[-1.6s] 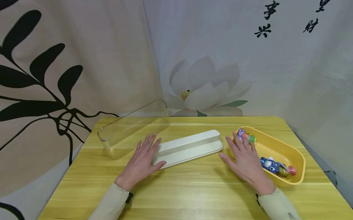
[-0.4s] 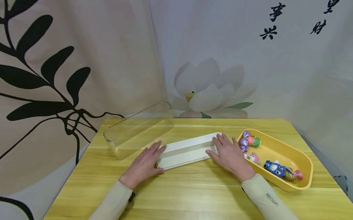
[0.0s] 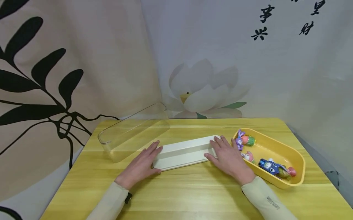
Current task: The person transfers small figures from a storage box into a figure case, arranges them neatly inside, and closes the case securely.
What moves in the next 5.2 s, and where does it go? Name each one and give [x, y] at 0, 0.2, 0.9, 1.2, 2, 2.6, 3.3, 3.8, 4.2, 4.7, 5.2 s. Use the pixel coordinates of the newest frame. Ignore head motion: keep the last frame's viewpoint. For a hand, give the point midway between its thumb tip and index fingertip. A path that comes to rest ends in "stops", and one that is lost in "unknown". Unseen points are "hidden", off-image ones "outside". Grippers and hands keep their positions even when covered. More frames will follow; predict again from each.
purple rabbit figure: [239, 141] [239, 141] [239, 141] [239, 141] [239, 141] [240, 142] [239, 143] [244, 138] [245, 131] [226, 134] [197, 144]
right hand: [205, 148] [210, 143] [243, 141] [239, 139] [240, 132] [235, 135] [235, 140] [239, 136] [241, 130] [223, 133] [193, 144]

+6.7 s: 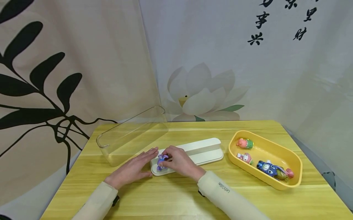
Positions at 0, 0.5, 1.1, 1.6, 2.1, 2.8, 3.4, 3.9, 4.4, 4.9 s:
right hand: [157, 161] [158, 158] [187, 151] [229, 143] [242, 138] [236, 140] [241, 142] [240, 143] [235, 142] [236, 147]

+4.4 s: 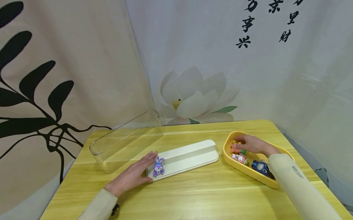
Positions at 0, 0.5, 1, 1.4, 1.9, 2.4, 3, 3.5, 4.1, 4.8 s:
coral pink and green figure: [238, 150] [237, 150] [241, 144] [242, 139] [230, 141] [211, 147] [193, 152] [183, 159] [173, 164] [170, 163]
right hand: [230, 143] [231, 148] [233, 143] [236, 136] [225, 138] [208, 145] [190, 150] [179, 157] [169, 163] [165, 164]

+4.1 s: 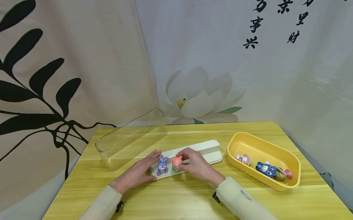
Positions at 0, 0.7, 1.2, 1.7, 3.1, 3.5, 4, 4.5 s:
right hand: [173, 162] [170, 163] [170, 162] [171, 162] [218, 145] [240, 145] [245, 147] [242, 151]

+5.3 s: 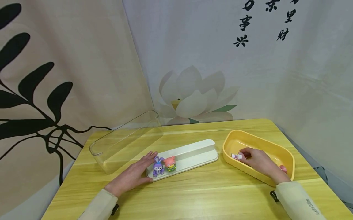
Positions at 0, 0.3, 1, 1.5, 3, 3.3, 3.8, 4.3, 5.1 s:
pink and white strawberry-hat figure: [239, 156] [240, 154] [243, 147] [234, 145] [194, 150] [191, 151] [186, 155] [184, 159] [183, 161]
right hand: [235, 156] [235, 153] [239, 145] [230, 142] [190, 149] [186, 151] [181, 155] [179, 159] [180, 159]

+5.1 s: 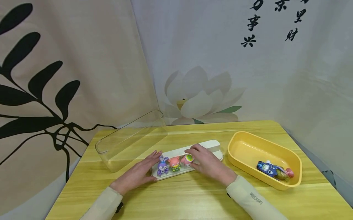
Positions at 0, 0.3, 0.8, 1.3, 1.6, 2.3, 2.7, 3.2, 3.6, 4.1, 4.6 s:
dark blue figure: [267, 169] [267, 169] [267, 169] [267, 169] [267, 169] [267, 169] [267, 169] [269, 167] [259, 163] stops
right hand: [184, 159] [185, 159] [194, 155] [225, 149] [241, 148] [261, 155] [262, 159] [260, 166] [251, 162] [256, 155] [254, 160]

